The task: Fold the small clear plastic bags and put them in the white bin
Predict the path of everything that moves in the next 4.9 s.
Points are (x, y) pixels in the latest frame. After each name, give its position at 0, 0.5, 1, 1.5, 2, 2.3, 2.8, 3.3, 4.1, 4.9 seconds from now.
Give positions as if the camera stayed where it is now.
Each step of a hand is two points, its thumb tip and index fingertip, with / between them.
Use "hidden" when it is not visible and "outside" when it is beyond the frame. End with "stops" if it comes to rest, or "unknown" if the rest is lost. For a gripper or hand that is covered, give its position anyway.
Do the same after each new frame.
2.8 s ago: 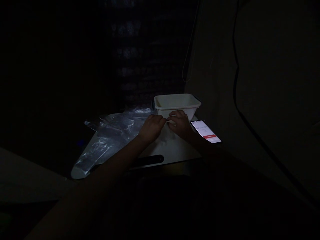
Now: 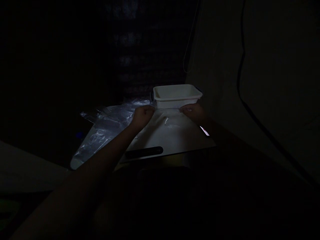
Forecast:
small clear plastic bag: (166, 120) (168, 119) (164, 117) (175, 118) (171, 120) (170, 123) (171, 122) (171, 123) stops
left hand: (152, 111)/(156, 111) (155, 105)/(157, 105) (143, 101)/(143, 100) (163, 115)/(164, 106) (164, 113)/(167, 114) (159, 111)/(162, 112) (157, 111)/(158, 111) (161, 110)/(159, 112) (160, 108)/(157, 111) (160, 112)/(158, 112)
right hand: (182, 111)/(178, 112) (180, 112)/(177, 112) (185, 110)/(184, 111) (186, 111)/(183, 106) (177, 115)/(173, 110) (183, 113)/(181, 114) (185, 107)/(183, 110) stops

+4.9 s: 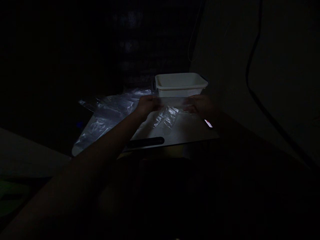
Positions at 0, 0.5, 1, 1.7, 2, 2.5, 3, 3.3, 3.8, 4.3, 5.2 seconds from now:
small clear plastic bag: (171, 113) (181, 92) (174, 117) (170, 127) (171, 127) (173, 128) (174, 129) (174, 129) (175, 129) (176, 130) (176, 133)
left hand: (161, 101)/(160, 101) (165, 96)/(163, 98) unknown
right hand: (186, 101)/(186, 101) (200, 88)/(195, 86) (192, 121)/(188, 123) (176, 129)/(173, 121) (174, 127)/(170, 120) (178, 127)/(173, 122) (179, 127)/(174, 123) (177, 128)/(173, 123) (178, 125)/(175, 119) (179, 122)/(177, 115) (174, 121)/(169, 116)

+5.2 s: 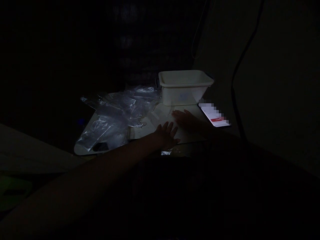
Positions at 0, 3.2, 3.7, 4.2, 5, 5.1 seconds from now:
right hand: (177, 120)/(172, 115) (185, 117)/(183, 115) (195, 138)/(196, 135) (192, 121)/(195, 125) (181, 119)/(183, 109) (181, 120)/(182, 110)

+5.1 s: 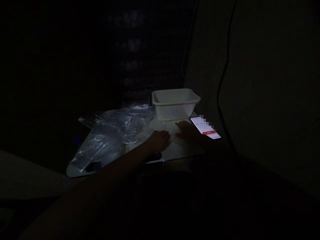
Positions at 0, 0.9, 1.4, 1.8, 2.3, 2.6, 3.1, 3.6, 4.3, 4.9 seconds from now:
small clear plastic bag: (174, 141) (177, 142) (178, 142) (178, 142) (178, 143) (178, 143) (177, 144) (174, 144) (167, 140) (165, 141)
left hand: (171, 142)/(170, 137) (177, 142)/(175, 138) (177, 143)/(174, 140) (177, 143)/(174, 139) (177, 144)/(175, 138) (177, 144)/(175, 138) (176, 144)/(174, 139) (171, 143)/(170, 132) (152, 135)/(148, 135) (152, 135)/(151, 136)
right hand: (175, 134)/(176, 124) (180, 139)/(180, 125) (184, 146)/(181, 126) (187, 149)/(181, 128) (190, 154)/(182, 130) (189, 152)/(183, 130) (176, 138)/(174, 129) (175, 141)/(171, 134) (175, 133)/(171, 127) (164, 139)/(163, 131)

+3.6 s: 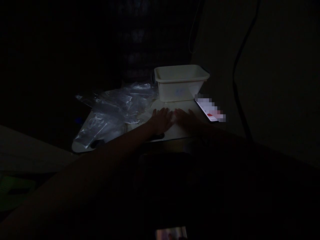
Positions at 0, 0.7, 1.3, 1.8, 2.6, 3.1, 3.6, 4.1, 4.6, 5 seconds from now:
small clear plastic bag: (177, 125) (169, 121) (167, 123) (167, 123) (168, 123) (167, 123) (168, 122) (171, 123) stops
left hand: (174, 123)/(172, 113) (154, 116)/(150, 116) (154, 116)/(152, 118) (155, 115)/(152, 109) (154, 116)/(157, 104) (152, 109)/(151, 105) (153, 109)/(148, 100) (159, 120)/(159, 99) (158, 116)/(161, 107) (164, 124)/(161, 114)
right hand: (178, 122)/(173, 116) (177, 115)/(174, 109) (166, 120)/(165, 112) (168, 120)/(167, 113) (168, 120)/(167, 112) (168, 121)/(167, 113) (171, 113)/(167, 108) (169, 108)/(165, 110) (170, 111)/(168, 106) (169, 111)/(170, 104)

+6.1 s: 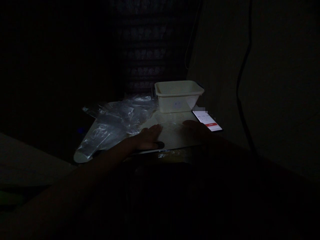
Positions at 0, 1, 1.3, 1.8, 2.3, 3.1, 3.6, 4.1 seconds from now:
small clear plastic bag: (173, 135) (174, 130) (169, 124) (169, 121) (171, 125) (171, 125) (171, 125) (176, 125)
left hand: (160, 147)/(162, 128) (165, 135)/(166, 128) (158, 130)/(157, 134) (156, 128)/(155, 131) (159, 129)/(158, 133) (157, 130)/(159, 132) (159, 130)/(158, 129) (168, 127)/(166, 120)
right hand: (189, 129)/(182, 124) (179, 133)/(177, 134) (180, 131)/(178, 133) (182, 122)/(183, 128) (184, 125)/(182, 124) (185, 127)/(185, 116) (185, 130)/(182, 119) unknown

